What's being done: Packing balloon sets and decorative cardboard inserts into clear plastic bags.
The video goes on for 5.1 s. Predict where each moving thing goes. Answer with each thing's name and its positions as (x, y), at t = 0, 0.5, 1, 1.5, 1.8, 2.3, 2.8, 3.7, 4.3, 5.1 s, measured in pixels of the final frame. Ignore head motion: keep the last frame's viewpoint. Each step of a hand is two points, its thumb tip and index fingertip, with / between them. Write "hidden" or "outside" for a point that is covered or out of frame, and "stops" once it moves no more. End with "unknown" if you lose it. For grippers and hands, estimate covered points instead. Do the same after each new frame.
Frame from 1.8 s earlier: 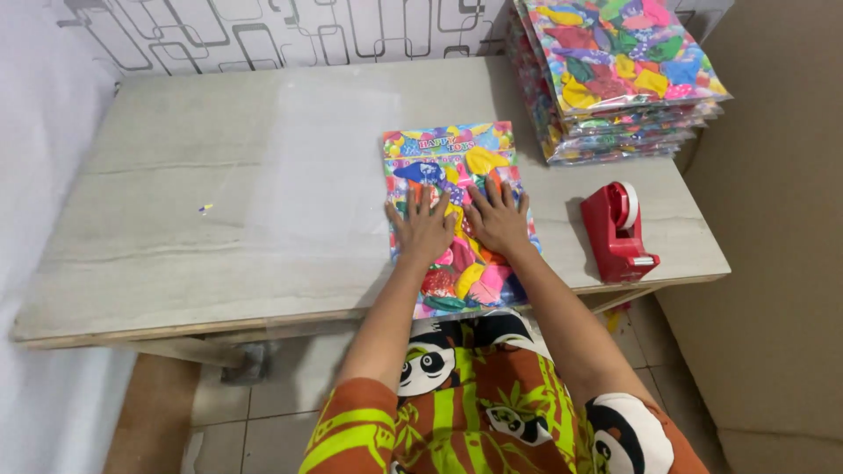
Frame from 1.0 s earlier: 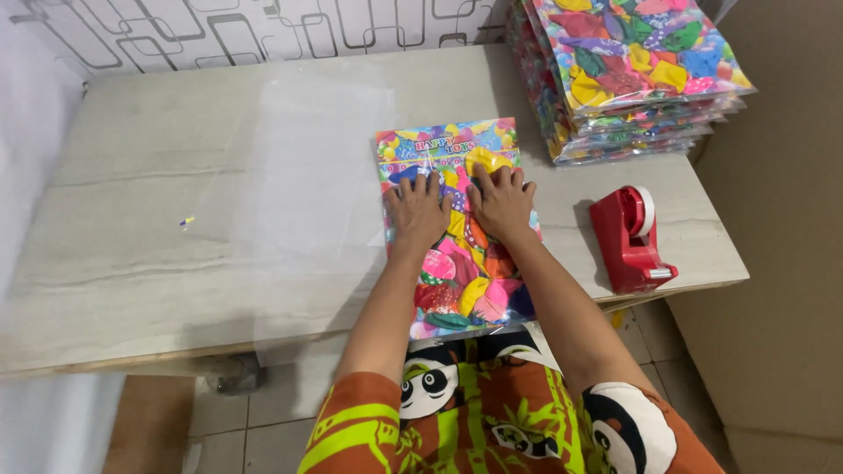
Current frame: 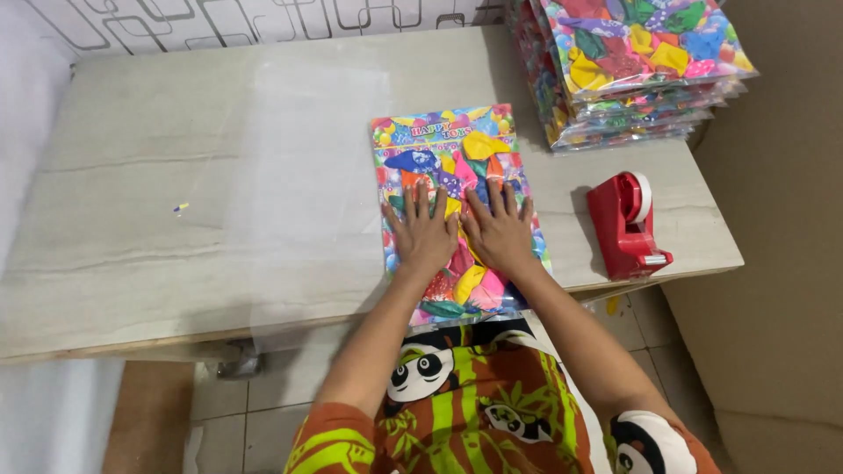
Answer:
bagged balloon set on colorful card: (457, 211) (461, 222) (465, 224) (469, 212) (488, 192) (502, 135) (456, 183) (480, 170) stops
stack of clear plastic bags: (311, 188) (311, 188) (311, 188) (311, 188) (311, 188) (311, 188) (311, 188) (329, 195) (336, 190) (320, 201)
left hand: (456, 216)/(442, 191) (408, 265)/(398, 231) (395, 290)/(366, 263) (410, 282)/(375, 254) (426, 272)/(399, 220) (425, 217)/(406, 171) (421, 210)/(416, 176) (360, 224)/(352, 203) (300, 196)/(278, 186) (264, 200)/(251, 185)
right hand: (461, 216)/(467, 194) (527, 254)/(542, 228) (538, 277)/(553, 266) (535, 278)/(544, 247) (568, 252)/(575, 219) (575, 208)/(585, 179) (494, 187)/(499, 160) (458, 180)/(446, 154) (376, 217)/(384, 186) (375, 179)/(392, 174)

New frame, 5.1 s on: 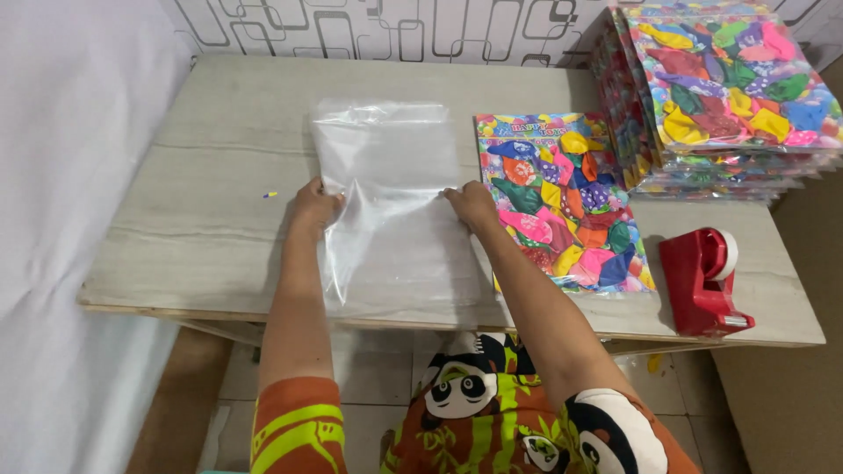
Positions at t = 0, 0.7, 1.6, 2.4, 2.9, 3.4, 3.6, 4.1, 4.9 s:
stack of clear plastic bags: (393, 204) (396, 185) (395, 175) (389, 168) (390, 172) (394, 177) (393, 176) (386, 189) (390, 211)
left hand: (339, 196)/(328, 180) (401, 280)/(399, 224) (370, 238)/(387, 207) (387, 230)/(394, 218) (377, 232)/(384, 226) (379, 244)/(388, 227) (372, 247)/(382, 237) (369, 245)/(378, 238) (351, 251)/(320, 220)
right hand: (444, 192)/(459, 190) (447, 206)/(459, 176) (429, 235)/(432, 190) (449, 227)/(440, 209) (448, 230)/(440, 216) (442, 232)/(438, 222) (441, 266)/(432, 231) (436, 259)/(430, 237) (446, 259)/(462, 221)

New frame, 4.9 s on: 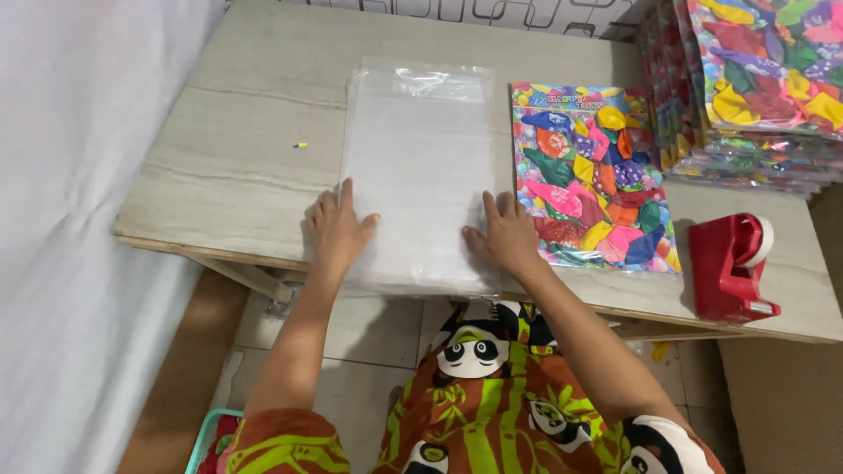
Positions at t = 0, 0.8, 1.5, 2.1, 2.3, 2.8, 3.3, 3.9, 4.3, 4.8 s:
bagged balloon set on colorful card: (591, 174) (591, 174) (591, 174) (588, 180) (587, 176) (554, 175) (547, 175) (606, 153) (830, 47) (817, 52)
stack of clear plastic bags: (419, 178) (343, 156) (283, 125) (271, 125) stops
left hand: (376, 216)/(347, 182) (284, 169)/(280, 137) (241, 177)/(212, 168) (487, 189)/(484, 153) (562, 207)/(565, 179) (521, 198)/(521, 178) (505, 195)/(496, 171) (534, 175)/(524, 134) (700, 56)/(700, 18) (692, 124)/(697, 91)
right hand: (468, 232)/(486, 196) (388, 190)/(404, 162) (328, 194)/(336, 166) (583, 177)/(591, 155) (602, 193)/(616, 172) (563, 197)/(574, 176) (580, 201)/(602, 186) (655, 178)/(654, 162) outside outside

